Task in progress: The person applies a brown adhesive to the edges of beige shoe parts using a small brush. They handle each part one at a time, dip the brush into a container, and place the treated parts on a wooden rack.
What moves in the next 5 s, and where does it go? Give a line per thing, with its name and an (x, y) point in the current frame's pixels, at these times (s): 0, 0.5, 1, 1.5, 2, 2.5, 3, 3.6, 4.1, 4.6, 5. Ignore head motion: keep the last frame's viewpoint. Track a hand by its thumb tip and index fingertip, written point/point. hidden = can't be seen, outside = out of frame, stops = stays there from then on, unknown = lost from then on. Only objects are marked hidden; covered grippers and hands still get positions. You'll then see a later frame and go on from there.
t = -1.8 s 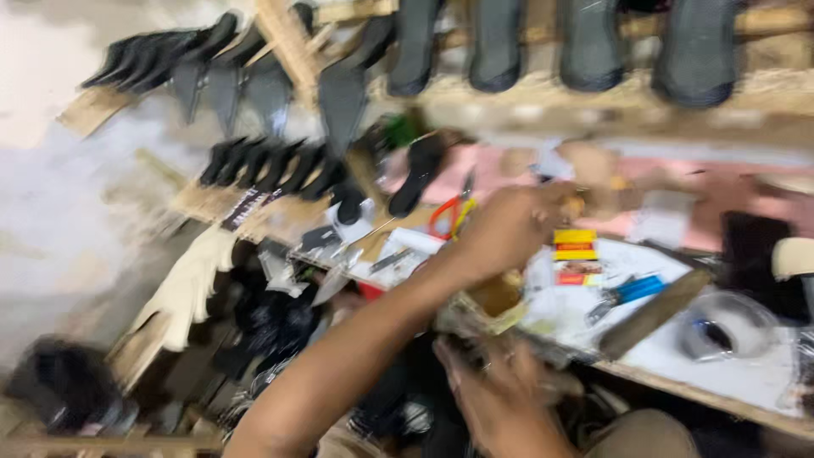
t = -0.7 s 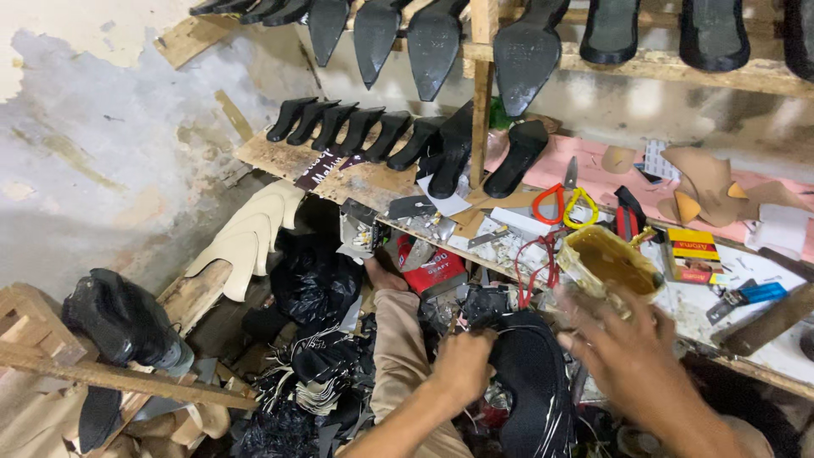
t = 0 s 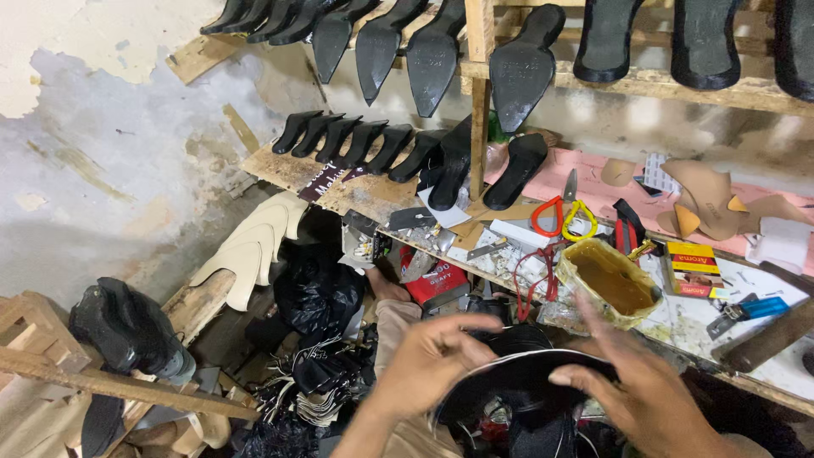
beige shoe upper with black lining: (528, 369) (518, 363) (503, 360) (537, 329) (552, 348) (535, 338) (541, 368) (522, 328) (545, 354) (535, 355) (524, 333)
left hand: (476, 350)/(484, 335) (494, 367)/(499, 339) (464, 320)/(466, 318) (531, 273)/(534, 247) (543, 285)/(547, 257) (510, 264)/(509, 245) (533, 304)/(541, 290) (505, 319)/(504, 308) (527, 335)/(535, 324) (520, 334)/(530, 323) (504, 311)/(500, 302)
right hand: (572, 384)/(592, 301) (568, 443)/(533, 397) (614, 301)/(616, 266) (626, 302)/(606, 268) (619, 320)/(573, 270) (580, 357)/(583, 301) (613, 338)/(566, 287) (581, 312)/(585, 261) (603, 337)/(584, 301) (611, 354)/(572, 336) (579, 364)/(584, 310)

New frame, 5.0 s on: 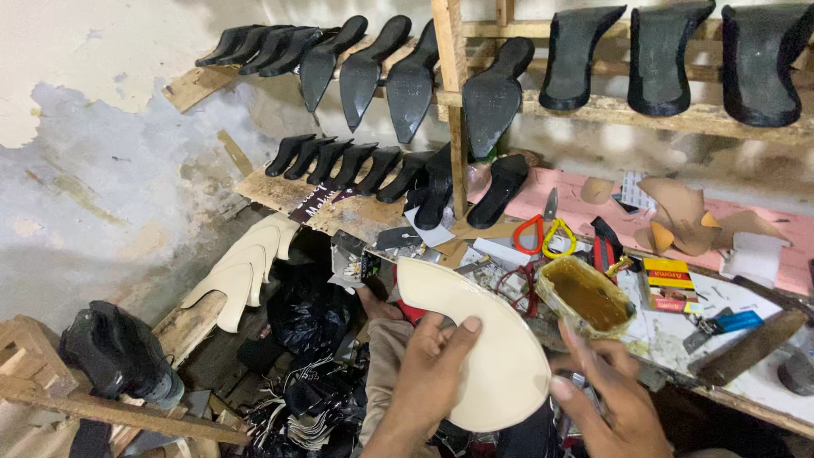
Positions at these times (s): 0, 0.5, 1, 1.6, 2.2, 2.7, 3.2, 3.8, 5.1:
beige shoe upper with black lining: (499, 350) (496, 355) (473, 322) (446, 312) (510, 337) (496, 323) (459, 314) (472, 314) (457, 289)
left hand: (484, 328)/(481, 319) (510, 373)/(514, 358) (476, 337)/(479, 323) (467, 332)/(475, 322) (517, 373)/(527, 360) (503, 348)/(509, 334) (487, 333)/(492, 317) (513, 356)/(505, 367) (511, 331)/(506, 315)
right hand: (559, 381)/(561, 326) (585, 365)/(528, 332) (572, 369)/(543, 331) (574, 330)/(578, 287) (590, 355)/(558, 312) (589, 372)/(549, 333) (583, 340)/(592, 308) (572, 363)/(536, 326) (590, 370)/(547, 331)

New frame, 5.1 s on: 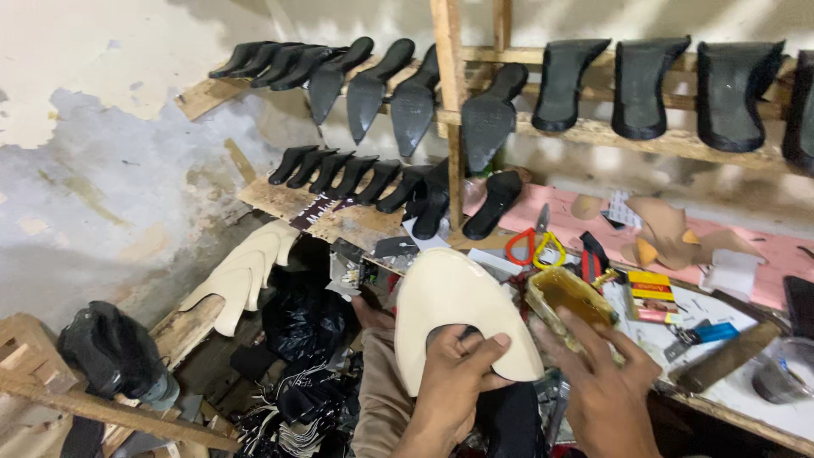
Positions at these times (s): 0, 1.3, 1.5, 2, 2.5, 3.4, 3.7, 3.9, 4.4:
beige shoe upper with black lining: (452, 295) (793, 290) (802, 291) (765, 292) stops
beige shoe upper with black lining: (509, 420) (509, 420) (509, 420) (509, 420) (504, 396) (503, 369) (513, 372) (510, 379) (524, 389)
left hand: (502, 336)/(498, 322) (785, 289)/(768, 285) (798, 263)/(756, 261) (450, 329)/(443, 309) (460, 389)/(462, 380) (495, 352)/(496, 349) (504, 345)/(510, 340) (503, 352)/(506, 337) (519, 359)/(524, 334)
right hand: (577, 377)/(537, 337) (525, 401)/(516, 370) (543, 398)/(534, 365) (573, 369)/(588, 323) (564, 398)/(576, 344) (571, 335)/(574, 311) (568, 345)/(575, 313) (583, 342)/(589, 316) (586, 377)/(538, 334)

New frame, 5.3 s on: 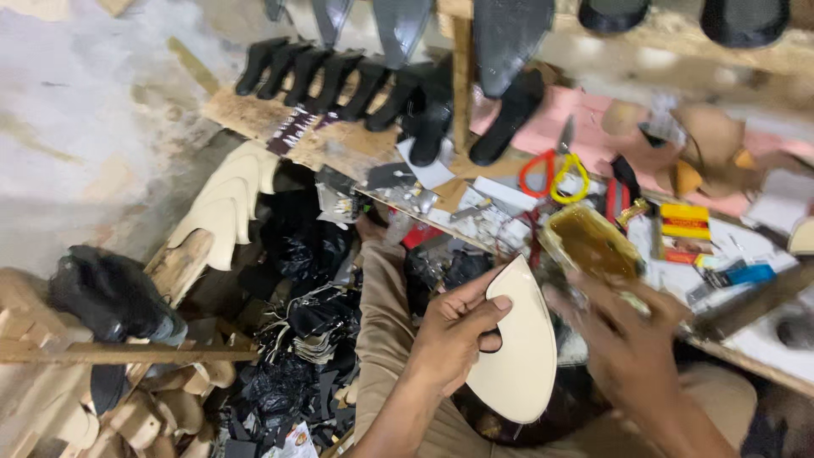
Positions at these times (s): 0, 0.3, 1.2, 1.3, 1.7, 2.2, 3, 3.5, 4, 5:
beige shoe upper with black lining: (521, 343) (511, 330) (530, 330) (534, 336) (533, 339) (512, 301) (516, 317) (481, 272) (478, 274) (506, 281)
left hand: (511, 300)/(516, 263) (479, 278)/(483, 251) (521, 314)/(529, 296) (528, 323)/(537, 301) (531, 330)/(541, 311) (530, 318)/(528, 304) (523, 313)/(527, 300) (488, 275)/(494, 271) (499, 292)/(505, 286) (508, 310)/(517, 297)
right hand: (600, 328)/(547, 297) (584, 339)/(547, 307) (590, 322)/(565, 291) (590, 317)/(548, 283) (596, 307)/(552, 285) (577, 316)/(597, 259) (601, 322)/(548, 295) (579, 324)/(566, 280) (596, 292)/(580, 245) (608, 316)/(568, 288)

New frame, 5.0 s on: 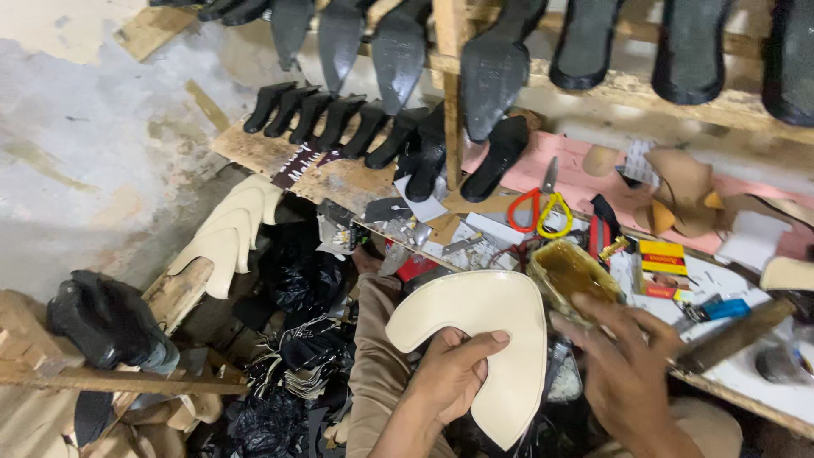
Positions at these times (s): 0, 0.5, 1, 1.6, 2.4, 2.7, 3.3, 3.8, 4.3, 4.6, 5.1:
beige shoe upper with black lining: (496, 312) (468, 296) (486, 292) (436, 274) (441, 270) (654, 245) (752, 235) (762, 240) stops
beige shoe upper with black lining: hidden (509, 413) (509, 413) (509, 413) (509, 413) (509, 413) (509, 413) (509, 413) (480, 362) (471, 364) (480, 385)
left hand: (499, 341)/(508, 329) (484, 332)/(481, 317) (506, 326)/(518, 329) (478, 302)/(479, 310) (468, 283)/(463, 272) (632, 283)/(623, 247) (737, 229)/(719, 226) (486, 366)/(466, 316) (465, 370)/(468, 357) (458, 380)/(465, 373) (484, 391)/(500, 364)
right hand: (596, 348)/(556, 320) (589, 333)/(598, 311) (582, 356)/(534, 304) (570, 351)/(530, 313) (546, 374)/(518, 338) (522, 408)/(501, 372) (513, 413)/(494, 379) (563, 363)/(582, 321) (538, 365)/(553, 313) (523, 370)/(554, 306) (552, 355)/(603, 284)

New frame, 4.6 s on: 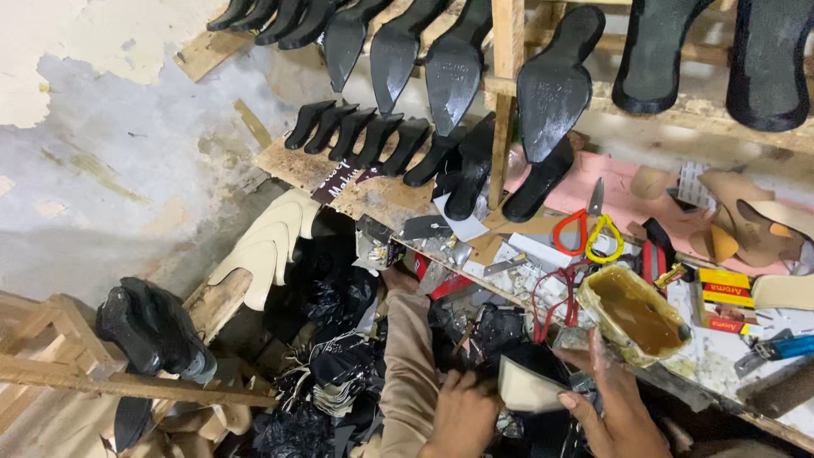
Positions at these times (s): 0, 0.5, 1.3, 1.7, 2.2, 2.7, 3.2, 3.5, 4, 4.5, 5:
beige shoe upper with black lining: (532, 394) (558, 422) (590, 395) (659, 430) (681, 427) (678, 422) (613, 368) (578, 347) (639, 389) (643, 388) (620, 360)
left hand: (494, 405)/(502, 398) (530, 421)/(544, 392) (538, 341)/(538, 324) (578, 365)/(580, 334) (525, 316)/(528, 294) (550, 352)/(556, 331) (510, 316)/(513, 300) (526, 337)/(525, 331) (564, 368)/(565, 352) (555, 359)/(555, 349) (556, 356)/(553, 340)
right hand: (568, 399)/(602, 333) (605, 386)/(658, 312) (637, 350)/(637, 318) (638, 368)/(601, 317) (635, 388)/(597, 353) (642, 374)/(593, 329) (608, 383)/(606, 336) (616, 349)/(627, 303) (631, 366)/(591, 331) (641, 377)/(598, 342) (602, 371)/(588, 319)

